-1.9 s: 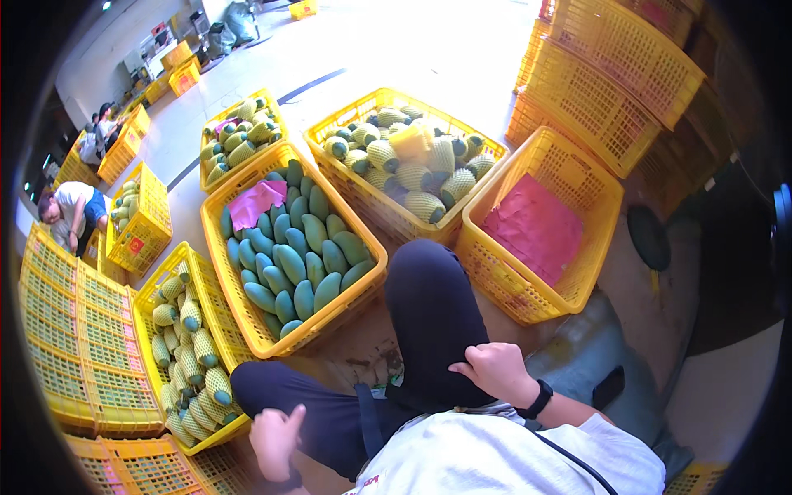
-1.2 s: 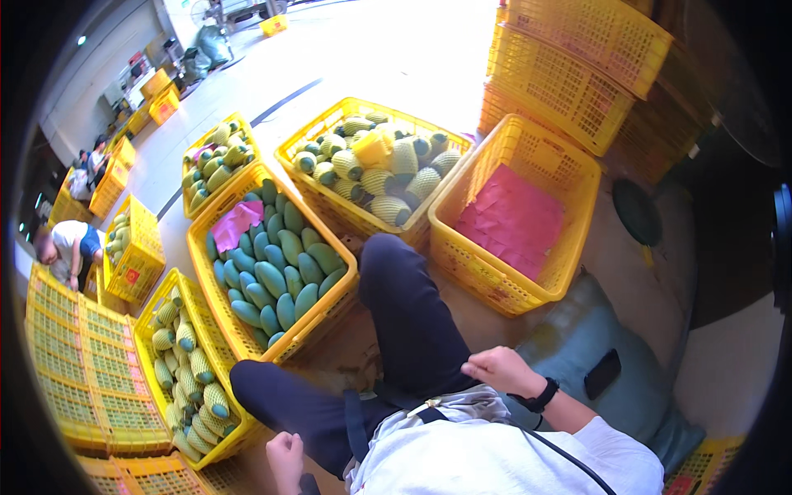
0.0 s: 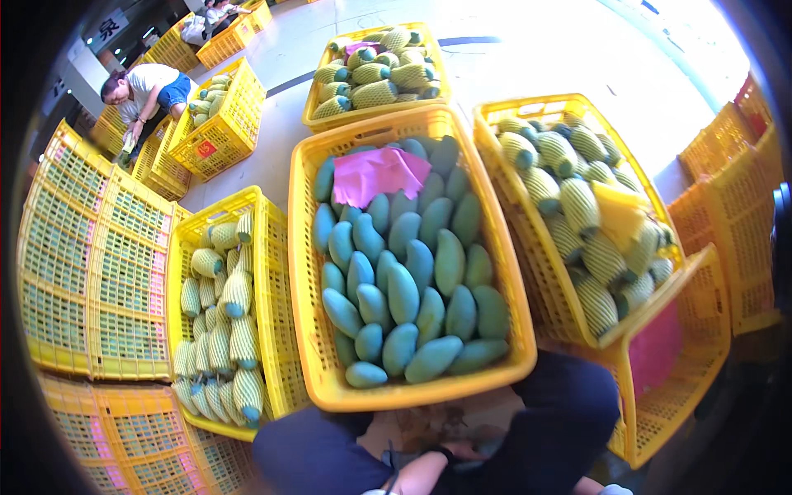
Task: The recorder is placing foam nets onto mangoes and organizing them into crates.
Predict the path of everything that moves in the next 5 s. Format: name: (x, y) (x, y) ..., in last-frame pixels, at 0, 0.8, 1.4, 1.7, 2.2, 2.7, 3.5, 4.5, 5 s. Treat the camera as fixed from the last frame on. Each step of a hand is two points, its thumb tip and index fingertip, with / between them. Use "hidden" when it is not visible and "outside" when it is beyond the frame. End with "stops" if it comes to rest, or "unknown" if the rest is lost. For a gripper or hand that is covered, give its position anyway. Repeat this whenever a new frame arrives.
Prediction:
bunch of yellow foam nets: (620, 213) (620, 213) (620, 213) (620, 213) (620, 213) (604, 203) (613, 183) (456, 304) (474, 363)
yellow foam net: hidden hidden hidden hidden hidden hidden hidden (420, 267) (419, 300)
left hand: (488, 458)/(478, 452) (476, 426)/(468, 422) (464, 397)/(460, 391) (478, 400)/(481, 400) (455, 384)/(449, 367) (451, 399)/(445, 380) (440, 346)/(433, 316) (419, 348)/(415, 300) (403, 310)/(381, 287)
right hand: (513, 419)/(513, 421) (516, 399)/(516, 401) (539, 400)/(538, 396) (561, 417)/(559, 413) (602, 414)/(603, 410) (604, 239)/(612, 190) (627, 172)/(638, 169) (459, 294)/(457, 280) (446, 324)/(444, 316)

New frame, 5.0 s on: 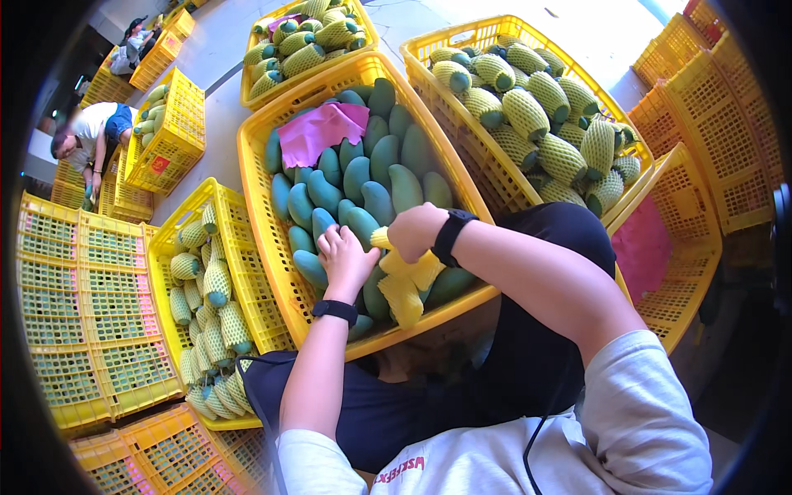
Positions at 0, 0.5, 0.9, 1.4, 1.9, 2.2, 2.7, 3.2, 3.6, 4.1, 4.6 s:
green mango: (361, 226) (362, 212) (322, 200) (359, 225) (323, 225) (352, 225) (336, 184) (172, 235) (201, 299) hidden hidden
yellow foam net: (384, 238) (394, 237) (362, 176) (370, 157) (385, 175) (343, 175) (317, 165) (167, 225) (201, 298) hidden hidden
yellow foam net: hidden (408, 242) (408, 242) (408, 242) (408, 242) (408, 242) (408, 242) (408, 242) (408, 242) (414, 268) (373, 152)
left hand: (373, 253)/(347, 236) (376, 235)/(343, 208) (301, 202)/(331, 178) (337, 242)/(363, 204) (258, 226)/(325, 188) (343, 200)/(345, 183) (307, 210)/(323, 185) (175, 238)/(180, 221) (209, 306)/(190, 294) (329, 242)/(317, 224) (354, 268)/(345, 239)
right hand: (415, 254)/(413, 248) (422, 228)/(414, 217) (365, 209)/(356, 162) (384, 180)/(370, 153) (390, 123)/(373, 136) (355, 173)/(362, 173) (349, 231)/(316, 161) (331, 240)/(293, 190) (382, 206)/(379, 192) (398, 239)/(397, 240) (386, 156)/(385, 153)

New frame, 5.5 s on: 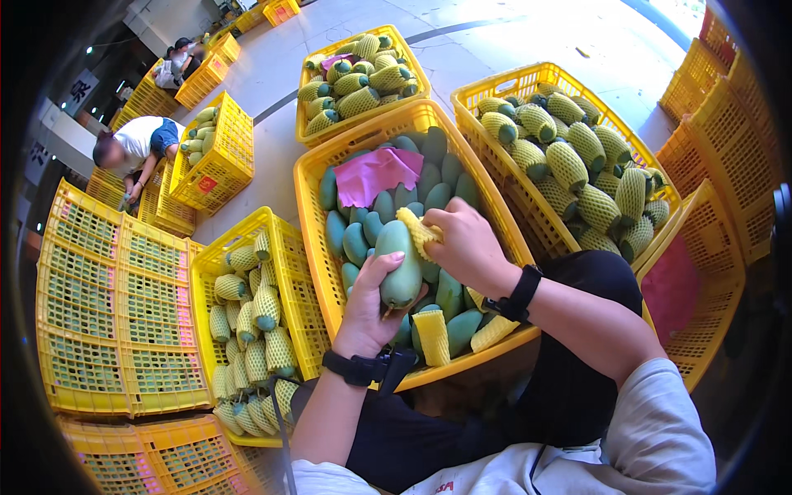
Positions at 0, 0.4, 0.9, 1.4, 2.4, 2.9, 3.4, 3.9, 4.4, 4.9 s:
green mango: (398, 262) (408, 257) (404, 267) (353, 214) (231, 338) hidden hidden hidden hidden hidden
green mango: (368, 308) (368, 308) (368, 308) (368, 308) (368, 308) (368, 308) (356, 266) (369, 261) (386, 262) (396, 267)
yellow foam net: (420, 231) (432, 195) (460, 211) (345, 218) (231, 337) hidden hidden hidden hidden hidden
yellow foam net: (432, 337) (432, 337) (432, 337) (432, 337) (416, 343) (396, 301) (417, 220) (392, 259) (401, 218) (426, 232)
left hand: (394, 253)/(402, 244) (396, 279)/(415, 239) (348, 287)/(397, 234) (335, 227)/(318, 217) (227, 333)/(217, 324) (381, 301)/(365, 278) (365, 269)/(331, 253) (341, 252)/(379, 238) (386, 260)/(387, 237) (386, 266)/(406, 248)
right hand: (434, 239)/(433, 227) (426, 227)/(427, 213) (465, 161)/(447, 171) (389, 308)/(361, 284) (437, 341)/(415, 324) (426, 327)/(422, 324) (438, 219)/(433, 198) (400, 275)/(382, 236) (422, 252)/(403, 215) (434, 223)/(431, 207)

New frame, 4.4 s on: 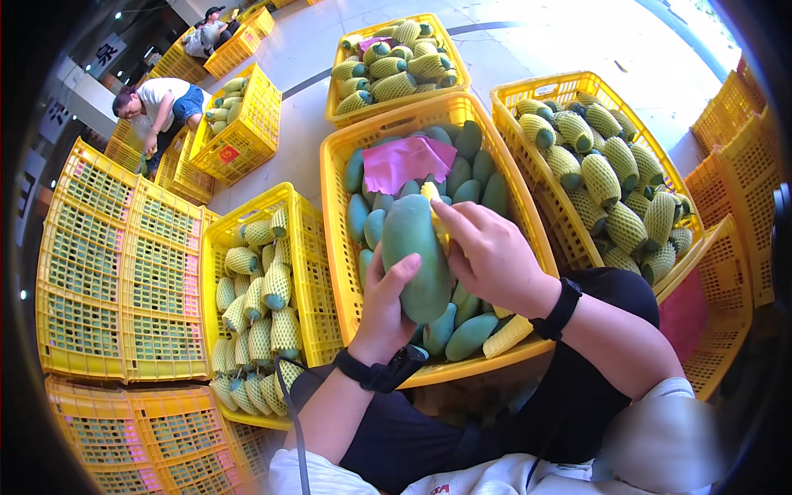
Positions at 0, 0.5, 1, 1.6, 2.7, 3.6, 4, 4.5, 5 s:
green mango: (416, 257) (425, 264) (444, 268) (401, 222) (249, 317) (241, 299) hidden hidden hidden
green mango: (410, 321) (410, 321) (410, 321) (410, 321) (410, 321) (410, 321) (410, 321) (403, 297) (348, 230)
yellow foam net: (436, 213) (459, 231) (461, 214) (393, 211) (249, 317) (241, 299) hidden hidden hidden
yellow foam net: (508, 297) (508, 297) (508, 297) (508, 297) (508, 297) hidden hidden hidden (524, 281)
left hand: (414, 255)/(416, 230) (415, 261)/(434, 243) (447, 253)/(443, 230) (345, 231)/(384, 226) (233, 314)/(221, 312) (244, 297)/(234, 289) (410, 309)/(404, 290) (409, 306)/(390, 279) (304, 212)/(339, 200)
right hand: (452, 251)/(438, 209) (468, 221)/(466, 205) (470, 190)/(459, 208) (423, 252)/(406, 199) (427, 243)/(418, 235) (445, 284)/(442, 273) (468, 283)/(468, 280) (466, 286)/(461, 279) (491, 286)/(488, 279)

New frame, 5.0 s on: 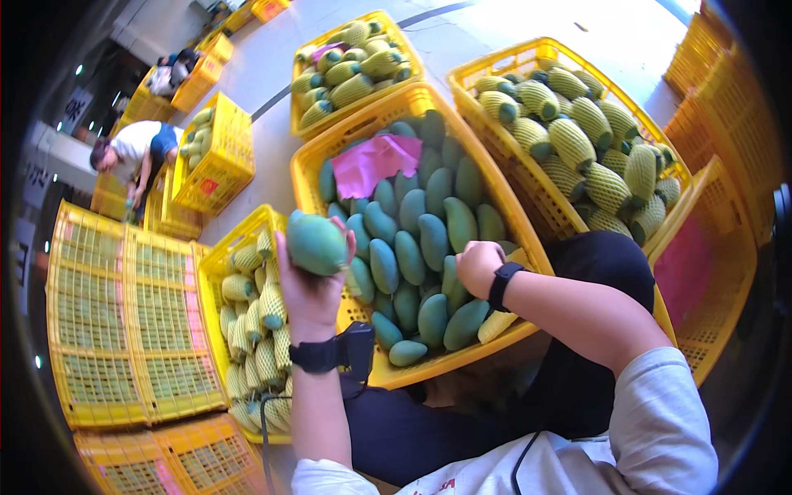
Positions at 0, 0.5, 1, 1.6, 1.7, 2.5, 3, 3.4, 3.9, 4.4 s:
green mango: (317, 244) (348, 244) (364, 235) (346, 239) (330, 246) (356, 226) (200, 295) (208, 340) (222, 346) (224, 346)
yellow foam net: (510, 260) (396, 220) (393, 219) (409, 192) (403, 197) (353, 211) (197, 296) (207, 340) (221, 346) (224, 346)
left hand: (275, 235)/(304, 217) (328, 225)/(358, 217) (353, 224)/(379, 210) (318, 238)/(362, 208) (288, 251)/(334, 203) (335, 221)/(351, 207) (216, 296)/(197, 281) (224, 348)/(201, 344) (233, 356)/(221, 351) (236, 356)/(221, 353)
right hand: (478, 271)/(474, 264) (413, 221)/(421, 208) (397, 219)/(391, 200) (431, 167)/(431, 176) (429, 150)/(413, 162) (405, 252)/(360, 197) (375, 269)/(368, 255) (427, 221)/(421, 215) (418, 231)/(410, 224) (411, 237)/(404, 229)

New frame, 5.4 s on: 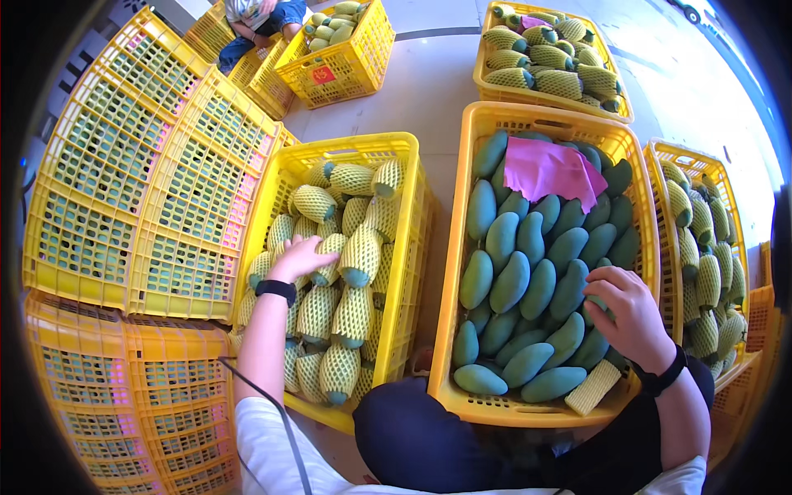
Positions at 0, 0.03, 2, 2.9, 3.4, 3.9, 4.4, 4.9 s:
green mango: (287, 256) (287, 256) (294, 247) (301, 248) stops
green mango: (260, 269) (260, 269) hidden hidden (281, 257) (277, 249) (252, 256) (632, 362)
yellow foam net: (287, 256) (287, 256) (294, 247) (301, 248) stops
yellow foam net: (260, 269) (260, 269) hidden hidden (281, 257) (277, 249) (252, 256) (632, 362)
left hand: (332, 259)/(316, 235) (332, 267)/(317, 235) (295, 237)/(287, 229) (290, 275)/(282, 240) (289, 279)/(269, 247) (290, 278)/(269, 246) (233, 261)/(256, 242) (582, 411)/(580, 302)
right hand: (591, 304)/(594, 294) (591, 306)/(594, 297) (594, 316)/(597, 307) (586, 312)/(589, 302) (589, 318)/(590, 307) (597, 316)/(606, 309) (594, 319)/(596, 306) (659, 311)/(599, 307)

